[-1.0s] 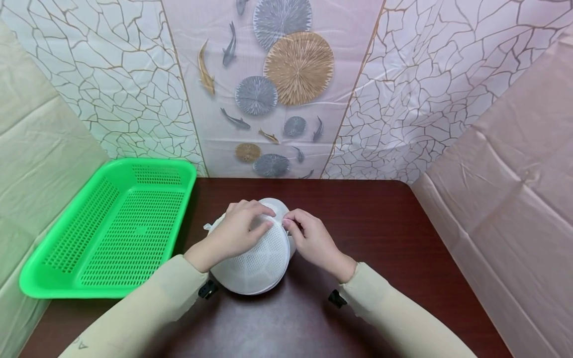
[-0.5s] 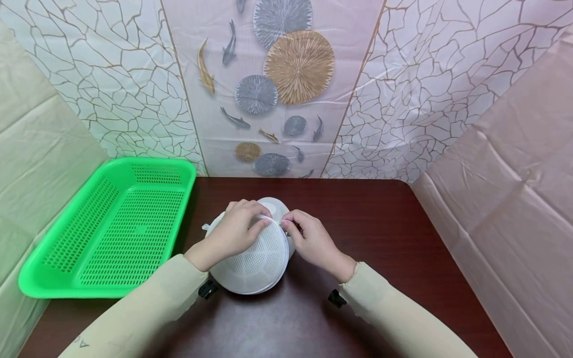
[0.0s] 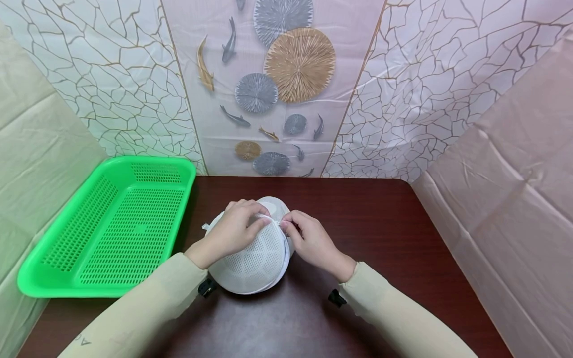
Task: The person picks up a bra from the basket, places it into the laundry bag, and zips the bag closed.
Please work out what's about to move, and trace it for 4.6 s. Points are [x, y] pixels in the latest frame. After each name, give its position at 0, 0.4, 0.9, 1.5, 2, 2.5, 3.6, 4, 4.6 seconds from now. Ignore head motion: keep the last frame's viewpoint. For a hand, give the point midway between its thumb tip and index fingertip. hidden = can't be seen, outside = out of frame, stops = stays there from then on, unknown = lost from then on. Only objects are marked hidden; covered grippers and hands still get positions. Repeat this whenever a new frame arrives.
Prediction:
white round mesh laundry bag: [252, 250] [250, 247] [249, 244] [248, 244] [245, 246] [243, 244] [262, 231] stops
left hand: [275, 218] [270, 213] [261, 206] [272, 209] [276, 222] [271, 215] [261, 197] [283, 210] [280, 214]
right hand: [287, 225] [288, 226] [289, 227] [288, 225] [286, 226] [287, 226] [299, 215] [295, 215] [292, 218]

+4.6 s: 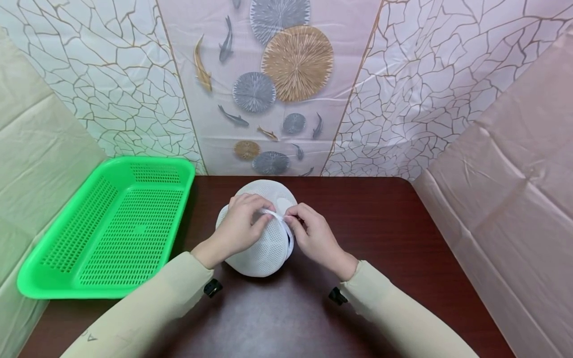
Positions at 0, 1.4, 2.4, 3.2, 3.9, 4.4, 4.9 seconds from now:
white round mesh laundry bag: [258, 232] [256, 229] [256, 233] [258, 241] [255, 257] stops
left hand: [279, 214] [257, 195] [280, 212] [264, 198] [283, 220] [278, 215] [273, 212]

